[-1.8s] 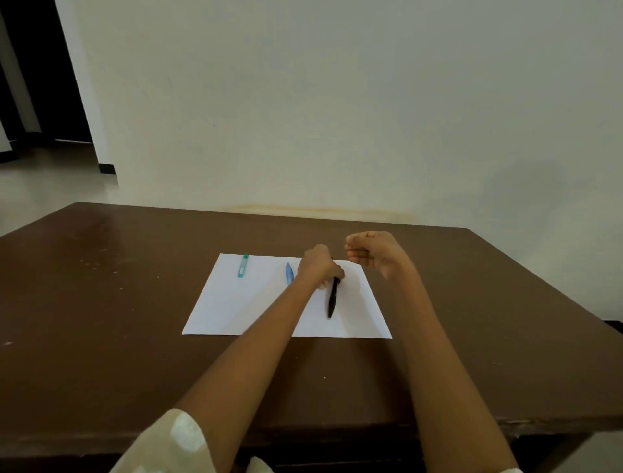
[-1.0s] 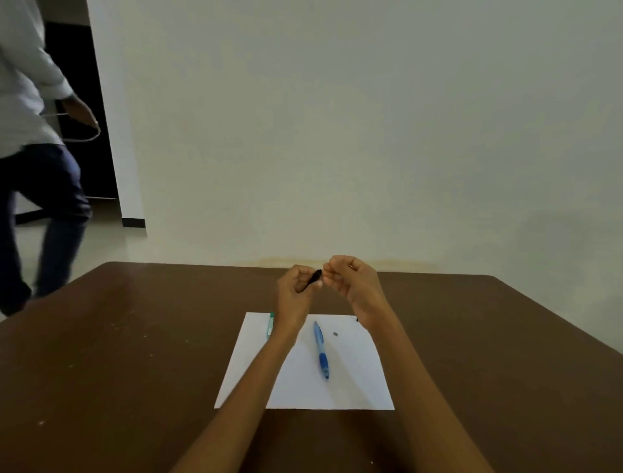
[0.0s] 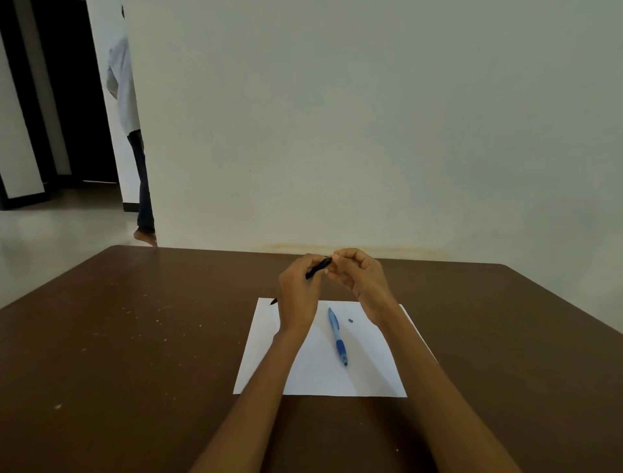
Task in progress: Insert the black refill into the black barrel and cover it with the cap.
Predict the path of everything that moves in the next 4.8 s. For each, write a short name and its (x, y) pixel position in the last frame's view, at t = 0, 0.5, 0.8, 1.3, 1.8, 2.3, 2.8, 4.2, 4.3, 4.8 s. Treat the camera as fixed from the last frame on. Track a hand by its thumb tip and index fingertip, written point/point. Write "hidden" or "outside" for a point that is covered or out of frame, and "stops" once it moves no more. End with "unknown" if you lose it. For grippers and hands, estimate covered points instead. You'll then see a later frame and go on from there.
black mechanical pencil: (303, 279) (301, 284) (304, 286) (309, 292) (310, 294) (309, 294) (308, 290) (312, 296) stops
small black cap: (374, 305) (374, 305) (374, 305) (374, 305) (374, 305) (374, 305) hidden hidden (337, 272) (337, 272)
left hand: (323, 268)/(326, 256) (323, 270)/(325, 261) (326, 273)/(328, 264) (331, 276)/(330, 269) (333, 277)/(333, 272) (332, 276)/(333, 273) (331, 275)/(333, 270) (333, 278)/(334, 276) stops
right hand: (335, 257)/(332, 256) (335, 266)/(329, 261) (341, 273)/(335, 270) (349, 313)/(350, 313) (352, 257)/(347, 259) (344, 269)/(337, 271) (343, 267)/(337, 270) (343, 263)/(347, 258) (338, 263)/(338, 263) (341, 267)/(338, 267)

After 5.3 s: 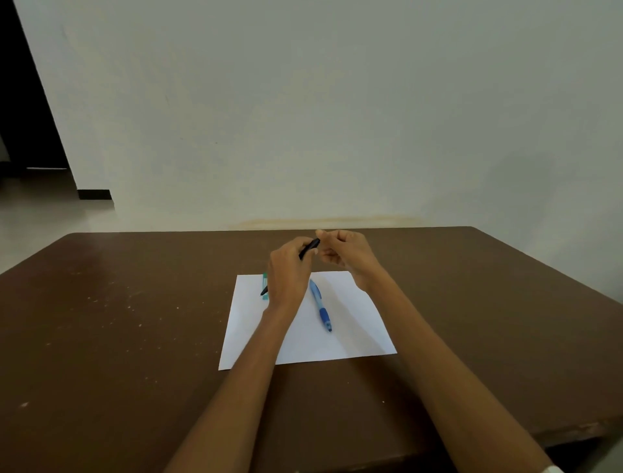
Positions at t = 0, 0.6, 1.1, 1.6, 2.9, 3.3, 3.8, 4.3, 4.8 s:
black mechanical pencil: (292, 265) (340, 253) (320, 242) (318, 238) (322, 245) (322, 249) (325, 249) (322, 252) (320, 252)
small black cap: (317, 240) (357, 224) (344, 210) (342, 206) (347, 218) (349, 223) (352, 225) (348, 228) (345, 227)
left hand: (313, 245)/(312, 240) (260, 238)/(276, 240) (260, 250)/(289, 248) (258, 249)/(288, 246) (258, 246)/(292, 241) stops
right hand: (317, 230)/(316, 243) (361, 215)/(345, 221) (343, 203)/(333, 227) (339, 200)/(332, 223) (345, 211)/(338, 231) (347, 217)/(339, 234) (348, 220)/(341, 235) (344, 223)/(339, 237) (341, 223)/(336, 237)

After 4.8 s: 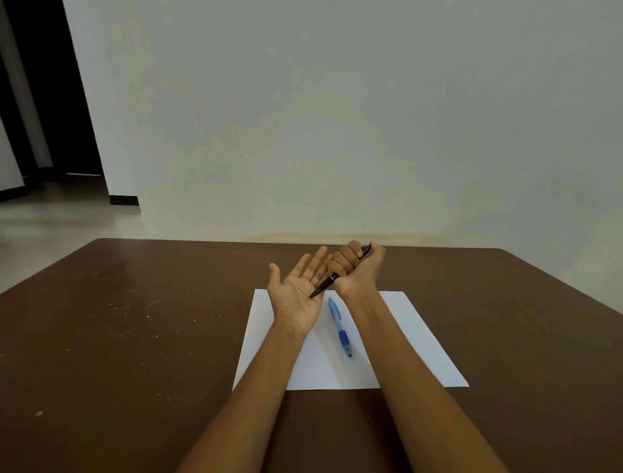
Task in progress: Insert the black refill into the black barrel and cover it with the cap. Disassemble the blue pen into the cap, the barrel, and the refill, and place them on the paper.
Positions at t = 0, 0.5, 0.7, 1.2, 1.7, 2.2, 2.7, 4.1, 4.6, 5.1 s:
black mechanical pencil: (341, 271) (341, 271) (343, 271) (343, 271) (343, 269) (389, 305) (390, 325) hidden hidden hidden
blue mechanical pencil: (340, 328) (340, 328) (340, 328) (340, 328) (340, 328) (340, 328) (340, 328) (318, 293) (329, 296) (307, 284)
small blue cap: (330, 299) (330, 299) (330, 299) (330, 299) (330, 299) hidden hidden (323, 255) hidden hidden
left hand: (276, 260)/(311, 254) (276, 260)/(311, 255) (277, 259)/(313, 254) (277, 260)/(313, 255) (283, 258)/(314, 257) (335, 259)/(355, 269) (336, 259)/(352, 265) (314, 258)/(320, 261) (342, 267)/(351, 274) (311, 256)/(319, 259)
right hand: (364, 242)/(358, 257) (365, 241)/(360, 258) (366, 243)/(360, 257) (365, 243)/(360, 258) (358, 243)/(342, 240) (379, 283)/(375, 288) (379, 301)/(382, 304) (317, 262)/(317, 264) (350, 250)/(345, 255) (329, 280)/(324, 273)

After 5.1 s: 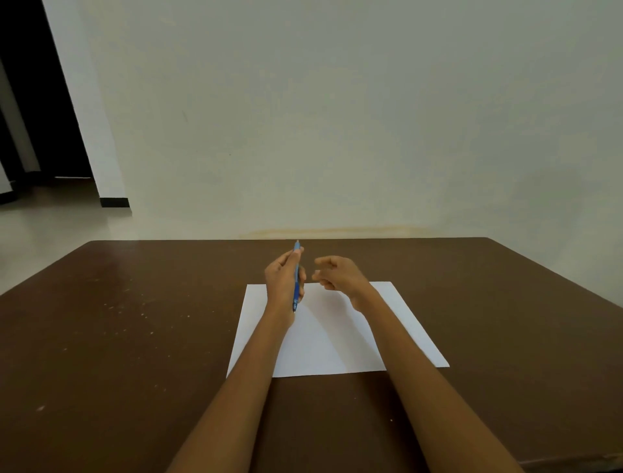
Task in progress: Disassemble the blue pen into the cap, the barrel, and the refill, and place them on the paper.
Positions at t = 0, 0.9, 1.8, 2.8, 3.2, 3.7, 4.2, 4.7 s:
blue mechanical pencil: (296, 276) (299, 279) (305, 282) (298, 282) (298, 281) (314, 307) (318, 313) (317, 319)
green translucent lead case: (274, 295) (274, 295) (274, 295) hidden hidden hidden hidden (281, 272)
small green cap: (275, 286) (275, 286) (275, 286) hidden hidden hidden hidden (292, 268)
left hand: (299, 249)/(307, 252) (304, 252)/(313, 256) (314, 255)/(321, 262) (306, 255)/(312, 267) (303, 253)/(307, 261) (277, 261)/(277, 273) (274, 288)/(266, 283) (284, 269)/(284, 283)
right hand: (318, 272)/(313, 266) (318, 255)/(321, 267) (319, 248)/(313, 251) (336, 282)/(334, 284) (316, 262)/(323, 275) (310, 300)/(312, 298) (310, 297)/(319, 295) (297, 258)/(297, 264)

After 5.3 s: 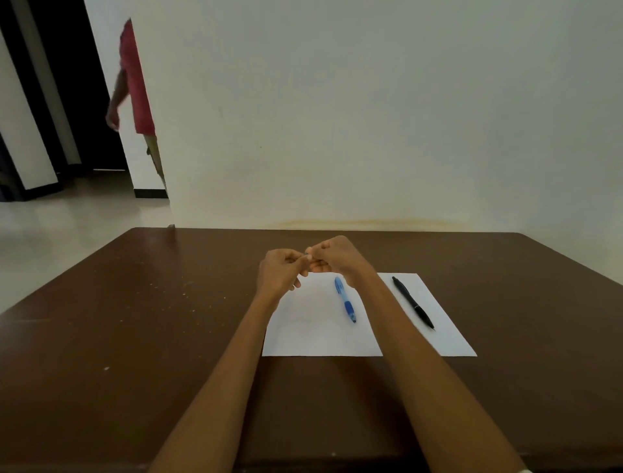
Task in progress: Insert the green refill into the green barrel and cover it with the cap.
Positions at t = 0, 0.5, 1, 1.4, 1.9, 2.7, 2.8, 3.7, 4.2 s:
green translucent lead case: hidden hidden (278, 272) (287, 256) (295, 258) (298, 256) (304, 258) (323, 255) (323, 261)
left hand: (308, 253)/(309, 261) (289, 253)/(291, 261) (283, 246)/(284, 249) (282, 247)/(285, 254) (254, 260)/(282, 248) (263, 261)/(287, 249) (271, 260)/(289, 248) (297, 274)/(295, 247) (294, 284)/(293, 254)
right hand: (309, 248)/(307, 255) (305, 255)/(304, 260) (291, 274)/(295, 274) (291, 255)/(289, 261) (298, 248)/(288, 255) (300, 243)/(294, 251) (304, 246)/(296, 254) (324, 248)/(316, 253) (322, 255)/(316, 258)

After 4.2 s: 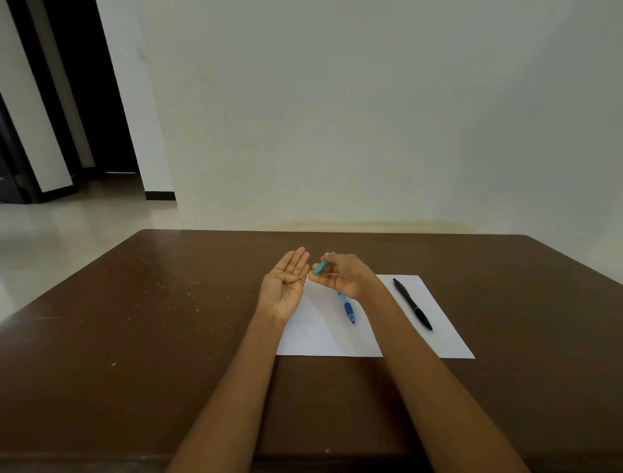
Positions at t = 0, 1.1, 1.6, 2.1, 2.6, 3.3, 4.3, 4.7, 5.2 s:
green translucent lead case: (324, 263) (338, 259) (330, 259) (323, 255) (313, 249) (305, 250) (290, 244) (281, 257) hidden
small green cap: (293, 288) (293, 288) (293, 288) (293, 288) (293, 288) (293, 288) (293, 288) (294, 289) (315, 230)
thin pencil lead: (301, 279) hidden (305, 309) stops
left hand: (296, 285)/(295, 256) (296, 273)/(302, 257) (307, 267)/(308, 256) (305, 257)/(310, 258) (289, 249)/(288, 247) (290, 247)/(290, 244) (276, 241)/(277, 235) (269, 239)/(273, 238) (290, 243)/(291, 239)
right hand: (323, 258)/(317, 260) (328, 273)/(336, 276) (313, 267)/(320, 276) (308, 259)/(309, 271) (326, 240)/(310, 246) (313, 246)/(299, 249) (308, 248)/(302, 265) (294, 282)/(299, 282) (317, 224)/(317, 226)

